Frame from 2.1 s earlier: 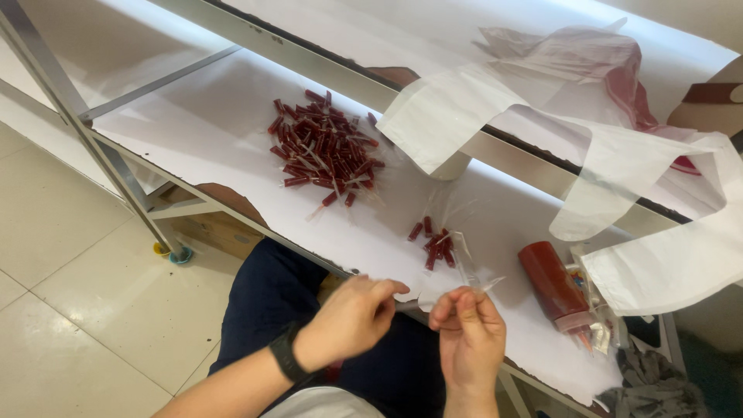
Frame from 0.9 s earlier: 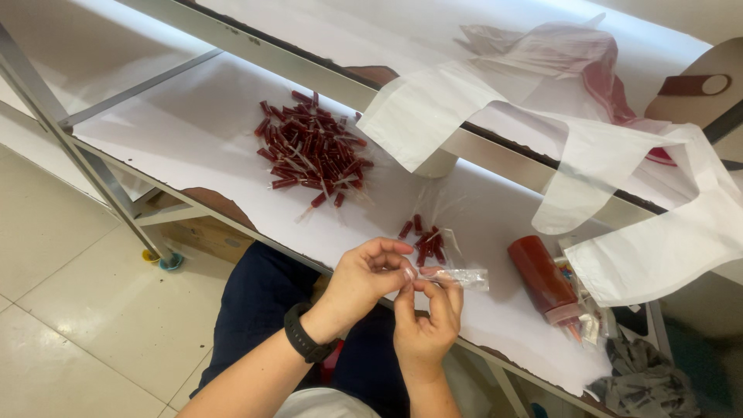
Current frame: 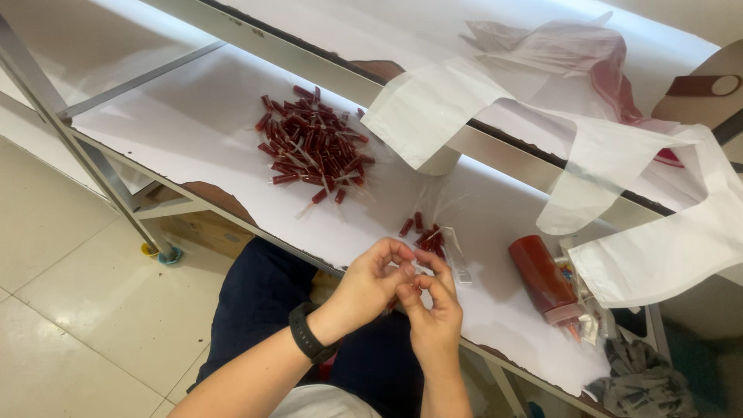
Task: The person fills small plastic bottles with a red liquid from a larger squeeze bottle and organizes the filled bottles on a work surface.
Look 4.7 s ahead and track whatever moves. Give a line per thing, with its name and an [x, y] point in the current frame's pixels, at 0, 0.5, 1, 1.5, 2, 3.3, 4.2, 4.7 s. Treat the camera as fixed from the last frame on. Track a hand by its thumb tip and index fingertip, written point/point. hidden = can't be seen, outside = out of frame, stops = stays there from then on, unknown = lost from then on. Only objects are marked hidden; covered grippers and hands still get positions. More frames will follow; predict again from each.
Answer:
clear plastic tube with red liquid: [404, 286] [400, 297] [424, 319] [419, 248] [409, 254] stops
left hand: [408, 267]/[409, 256] [404, 279]/[415, 280] [415, 323]/[416, 323] [384, 246]/[383, 228] [359, 233]/[360, 219] [357, 233]/[358, 229] stops
right hand: [407, 285]/[403, 284] [460, 277]/[450, 278] [481, 289]/[475, 291] [455, 204]/[452, 202] [488, 220]/[487, 220] [463, 223]/[464, 224] stops

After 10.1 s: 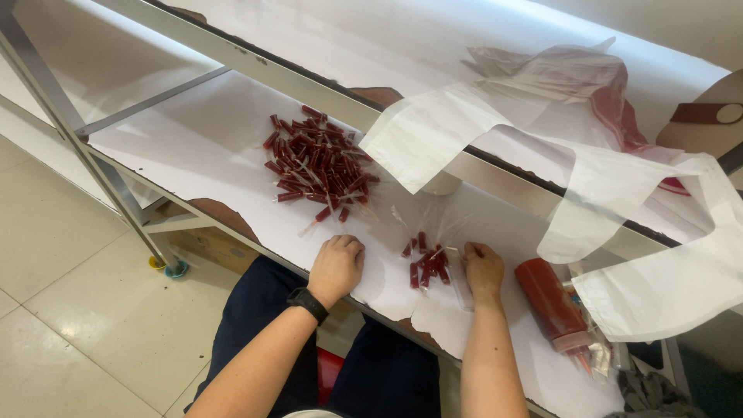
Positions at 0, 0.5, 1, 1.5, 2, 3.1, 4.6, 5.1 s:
red squeeze bottle: [551, 305] [551, 305] [551, 305] [551, 305] [551, 305] [508, 263] [476, 234] [470, 235]
clear plastic tube with red liquid: [425, 274] [425, 274] [425, 274] [427, 253] [398, 269] [372, 327] [404, 309] [412, 305]
left hand: [360, 253]/[361, 250] [360, 254]/[361, 250] [360, 254]/[361, 251] [432, 232]/[430, 216] [419, 242]/[423, 227] [397, 300]/[402, 293] [434, 284]/[430, 240] [433, 278]/[428, 239]
right hand: [468, 245]/[469, 245] [468, 244]/[469, 245] [463, 232]/[464, 241] [437, 233]/[427, 234] [469, 282]/[479, 257] [501, 260]/[504, 258] [477, 226]/[503, 205] [467, 230]/[486, 202]

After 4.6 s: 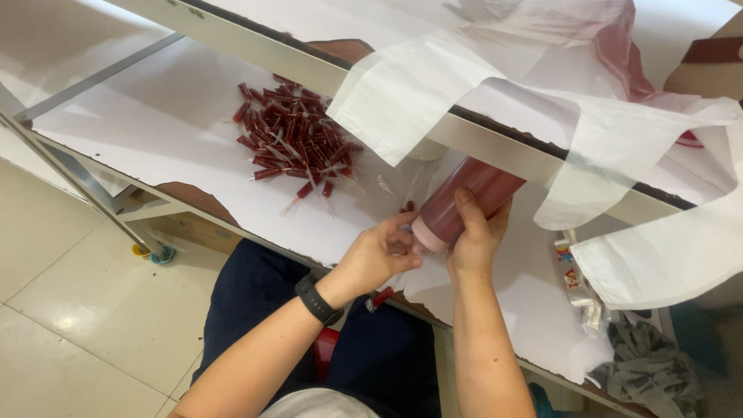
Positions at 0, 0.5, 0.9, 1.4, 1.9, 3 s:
red squeeze bottle: [462, 203] [456, 204] [460, 205] [462, 206] [466, 205] [539, 261]
clear plastic tube with red liquid: [392, 284] [401, 280] [402, 278] [404, 279] [407, 279] [316, 206]
left hand: [421, 258]/[415, 213] [420, 252]/[413, 212] [421, 254]/[418, 217] [420, 257]/[420, 217] [424, 254]/[424, 215] [384, 197]/[377, 177]
right hand: [462, 195]/[489, 170] [453, 199]/[471, 168] [453, 189]/[477, 169] [454, 189]/[479, 172] [464, 184]/[488, 165] [577, 250]/[552, 234]

